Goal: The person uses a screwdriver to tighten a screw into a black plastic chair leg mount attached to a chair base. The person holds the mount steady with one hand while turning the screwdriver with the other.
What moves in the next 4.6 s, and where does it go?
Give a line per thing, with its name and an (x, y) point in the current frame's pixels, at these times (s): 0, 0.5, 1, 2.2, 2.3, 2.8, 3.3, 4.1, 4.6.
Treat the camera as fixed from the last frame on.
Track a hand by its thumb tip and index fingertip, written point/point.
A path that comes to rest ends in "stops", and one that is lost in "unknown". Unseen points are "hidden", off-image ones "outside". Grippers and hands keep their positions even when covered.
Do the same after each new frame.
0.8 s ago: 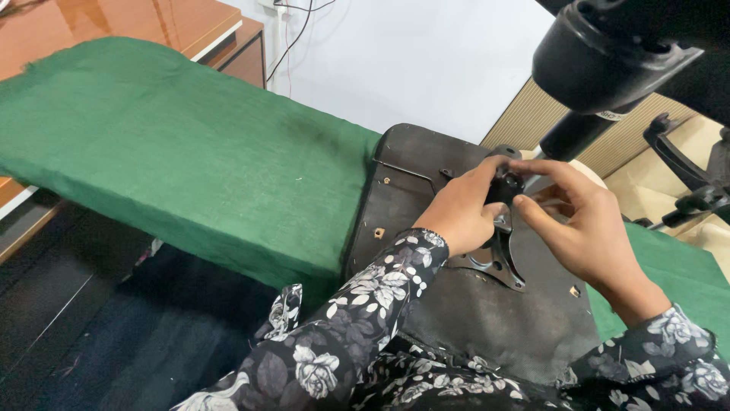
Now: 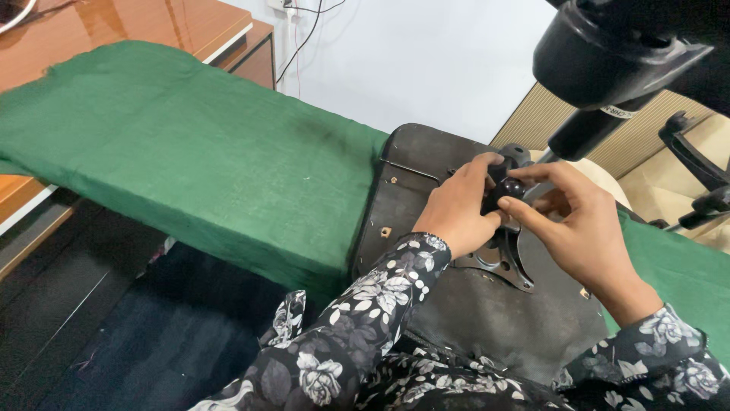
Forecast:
left hand: (501, 215)/(493, 161) (499, 212)/(496, 160) (502, 210)/(501, 158) (504, 215)/(496, 159) (499, 210)/(499, 157) (507, 213)/(503, 167) (514, 217)/(510, 162) (504, 214)/(505, 153) (502, 211)/(501, 157)

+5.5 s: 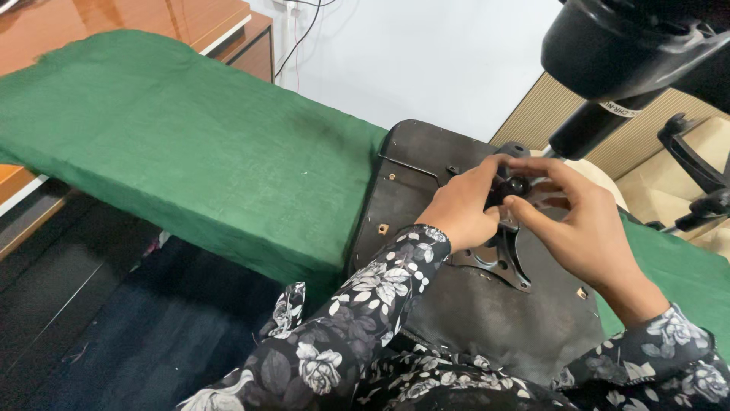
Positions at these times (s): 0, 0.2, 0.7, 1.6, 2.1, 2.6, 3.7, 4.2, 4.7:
stubby black-handled screwdriver: (510, 188) (509, 191) (516, 196) (511, 198) (510, 200) (514, 200) (516, 202) (513, 202) (510, 199)
left hand: (502, 211)/(504, 158) (510, 219)/(509, 157) (521, 224)/(514, 158) (519, 218)/(521, 148) (516, 226)/(515, 155) (515, 225)/(511, 158) (516, 218)/(500, 162) (510, 223)/(506, 164) (507, 219)/(506, 171)
right hand: (512, 203)/(513, 167) (508, 200)/(517, 175) (513, 202)/(521, 181) (520, 208)/(518, 178) (513, 209)/(517, 180) (516, 206)/(527, 180) (524, 211)/(520, 182) (510, 214)/(522, 182) (512, 212)/(510, 181)

